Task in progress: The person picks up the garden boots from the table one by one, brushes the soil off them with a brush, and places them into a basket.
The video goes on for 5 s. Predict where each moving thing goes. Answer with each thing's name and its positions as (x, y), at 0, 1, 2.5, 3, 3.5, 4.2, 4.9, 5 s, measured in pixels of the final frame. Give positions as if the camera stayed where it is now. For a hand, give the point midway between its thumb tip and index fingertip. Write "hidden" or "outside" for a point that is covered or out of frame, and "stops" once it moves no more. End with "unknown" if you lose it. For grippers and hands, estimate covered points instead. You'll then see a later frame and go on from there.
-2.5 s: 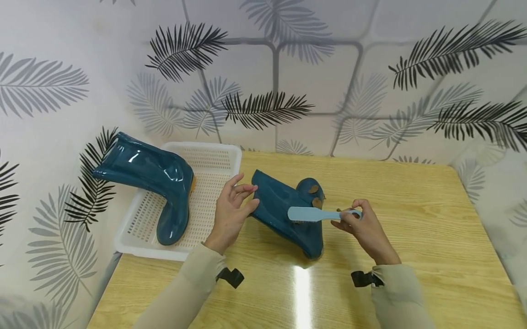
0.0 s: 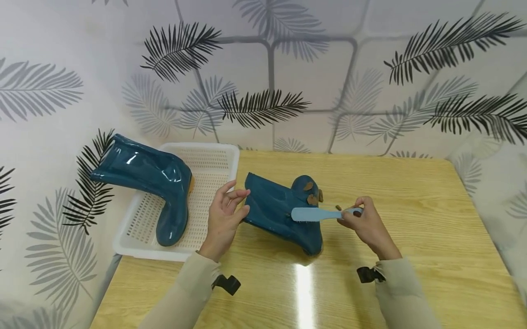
teal rubber garden boot: (286, 212) (282, 208) (276, 206) (274, 204) (272, 204) (266, 199) stops
light blue shoe brush: (325, 214) (347, 210) (321, 202) (340, 201) (341, 207) (331, 215) (344, 202) (338, 194)
left hand: (246, 191) (242, 185) (237, 180) (233, 181) (230, 179) (226, 171) (226, 174) (225, 176)
right hand: (345, 206) (362, 204) (342, 197) (359, 198) (358, 203) (348, 209) (360, 199) (356, 193)

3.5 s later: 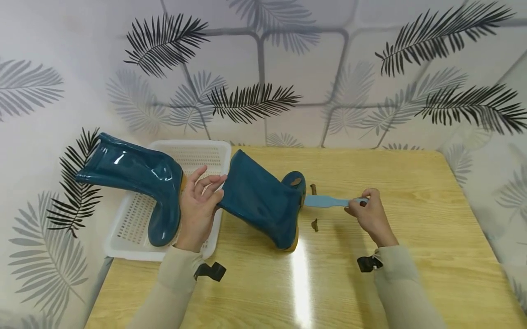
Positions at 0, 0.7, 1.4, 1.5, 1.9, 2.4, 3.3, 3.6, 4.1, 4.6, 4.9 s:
teal rubber garden boot: (265, 201) (258, 196) (257, 197) (256, 197) (254, 197) (255, 197) (258, 198) stops
light blue shoe brush: (334, 202) (324, 210) (337, 197) (331, 189) (308, 187) (319, 185) (318, 184) (318, 191) (318, 192) (317, 194) (334, 187)
right hand: (350, 197) (341, 203) (352, 193) (349, 188) (325, 181) (334, 181) (335, 183) (334, 186) (334, 182) (334, 184) (347, 181)

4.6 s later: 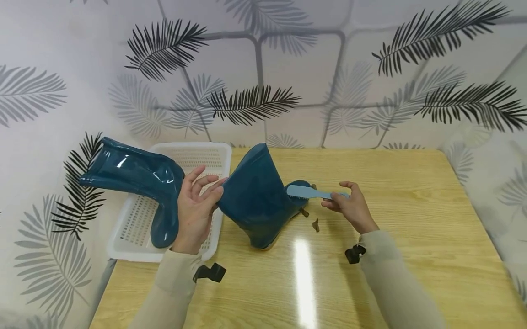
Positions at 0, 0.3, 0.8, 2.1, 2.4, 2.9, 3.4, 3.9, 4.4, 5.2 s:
teal rubber garden boot: (259, 198) (259, 199) (256, 198) (258, 187) (259, 185) (263, 187) (269, 207) (281, 218) (272, 206) (277, 214)
light blue shoe brush: (317, 194) (334, 187) (338, 189) (345, 197) (347, 199) (348, 199) (346, 200) (346, 200) (345, 202) (341, 202)
left hand: (219, 176) (219, 177) (217, 178) (221, 166) (225, 160) (221, 155) (227, 156) (252, 156) (240, 157) (236, 148)
right hand: (334, 184) (347, 181) (352, 182) (360, 191) (362, 194) (362, 195) (361, 196) (362, 197) (360, 198) (357, 197)

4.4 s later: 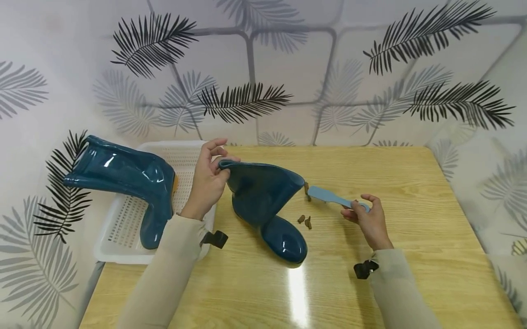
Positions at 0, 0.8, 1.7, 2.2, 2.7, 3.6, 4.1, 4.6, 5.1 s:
teal rubber garden boot: (265, 205) (270, 213) (236, 224) (236, 223) (254, 213) (284, 213) (271, 221) (263, 224) (260, 225)
light blue shoe brush: (337, 199) (333, 199) (326, 200) (324, 200) (332, 200) (334, 197) (301, 209) (298, 210) (288, 215)
left hand: (232, 155) (228, 147) (196, 181) (204, 198) (224, 173) (250, 178) (226, 193) (224, 199) (221, 201)
right hand: (351, 195) (348, 195) (341, 196) (338, 196) (347, 196) (349, 194) (317, 194) (312, 193) (298, 196)

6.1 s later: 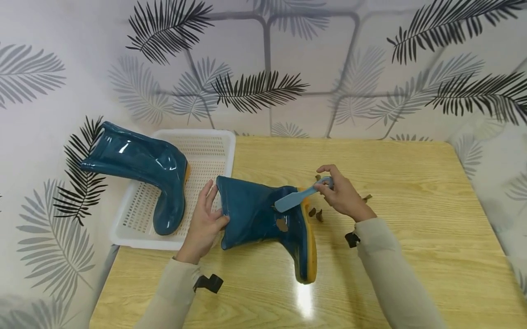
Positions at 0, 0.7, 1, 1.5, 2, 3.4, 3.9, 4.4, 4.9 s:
light blue shoe brush: (304, 195) (306, 189) (302, 191) (304, 189) (302, 205) (297, 212) (300, 203) (297, 207) (299, 212)
right hand: (312, 178) (316, 174) (312, 176) (315, 174) (313, 182) (301, 193) (308, 183) stops

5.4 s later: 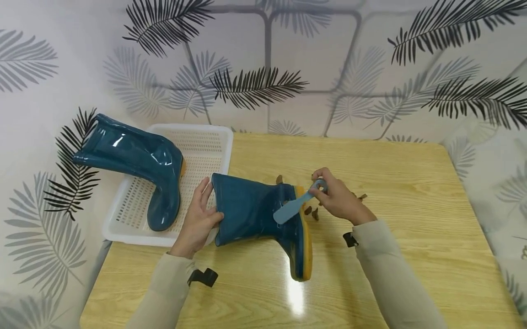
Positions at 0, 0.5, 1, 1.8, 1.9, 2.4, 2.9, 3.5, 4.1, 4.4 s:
teal rubber garden boot: (264, 215) (265, 215) (265, 214) (273, 211) (275, 210) (276, 209) (279, 209) (264, 211) (244, 186) (221, 175)
light blue shoe brush: (300, 202) (304, 200) (308, 182) (311, 196) (315, 189) (330, 187) (325, 192) (335, 189) (342, 194) (346, 196)
left hand: (221, 193) (222, 192) (222, 191) (233, 182) (234, 180) (236, 179) (236, 178) (236, 169) (201, 140) (177, 123)
right hand: (310, 181) (312, 179) (316, 171) (321, 178) (327, 175) (346, 175) (342, 178) (350, 177) (355, 181) (358, 185)

